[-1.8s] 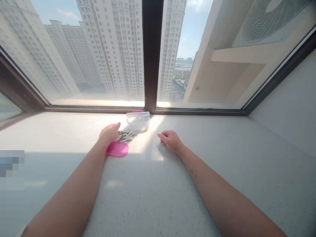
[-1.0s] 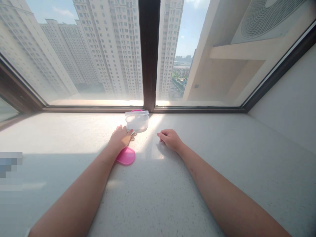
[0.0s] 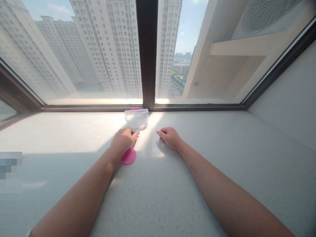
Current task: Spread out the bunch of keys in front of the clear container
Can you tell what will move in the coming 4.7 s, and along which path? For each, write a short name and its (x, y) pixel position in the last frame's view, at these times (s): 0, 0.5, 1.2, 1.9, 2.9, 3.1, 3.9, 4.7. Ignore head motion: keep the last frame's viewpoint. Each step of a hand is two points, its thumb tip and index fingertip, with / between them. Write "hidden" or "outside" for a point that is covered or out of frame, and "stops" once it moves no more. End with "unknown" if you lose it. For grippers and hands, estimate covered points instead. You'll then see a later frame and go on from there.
bunch of metal keys: (134, 134) (142, 136) (140, 140) (141, 139) (142, 137) (144, 139) (150, 141) (148, 142)
pink oval lid: (124, 155) (122, 153) (124, 154) (136, 152) (141, 157) (141, 158) (149, 156) (150, 156)
left hand: (138, 132)/(134, 136) (145, 136)/(141, 138) (140, 132)/(141, 134) (140, 131)/(140, 129) (148, 144)/(149, 130) (148, 151)/(150, 133) (154, 147)/(158, 139) (124, 119)/(124, 117)

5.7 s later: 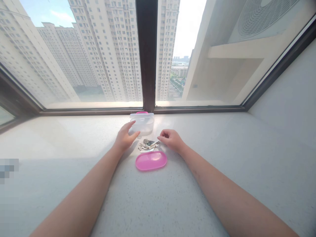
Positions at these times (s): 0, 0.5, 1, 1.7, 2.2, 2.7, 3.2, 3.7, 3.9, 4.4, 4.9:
clear plastic container with pink trim: (142, 123) (151, 126) (154, 126) stops
left hand: (139, 131)/(135, 121) (149, 139)/(144, 124) (151, 139)/(147, 124) (146, 145)/(146, 147) (146, 145)/(145, 147) (145, 142)/(140, 145) (140, 150)/(142, 147) (140, 148)/(141, 147) (138, 147)/(141, 146) (140, 143)/(142, 140) (139, 142)/(143, 135)
right hand: (158, 138)/(162, 140) (160, 136)/(163, 138) (160, 136)/(164, 137) (161, 144)/(158, 142) (159, 146)/(156, 146) (158, 146)/(157, 146) (158, 144)/(157, 144) (157, 144)/(157, 144) (158, 144)/(158, 143) stops

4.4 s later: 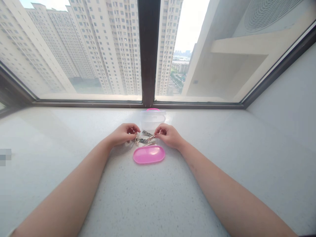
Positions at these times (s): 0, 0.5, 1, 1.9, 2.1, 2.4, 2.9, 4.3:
left hand: (137, 137)/(140, 134) (137, 136)/(141, 129) (136, 136)/(138, 136) (129, 133)/(130, 135) (130, 134)/(130, 135) (135, 135)/(138, 133) (137, 133)/(133, 129) (136, 137)/(139, 132)

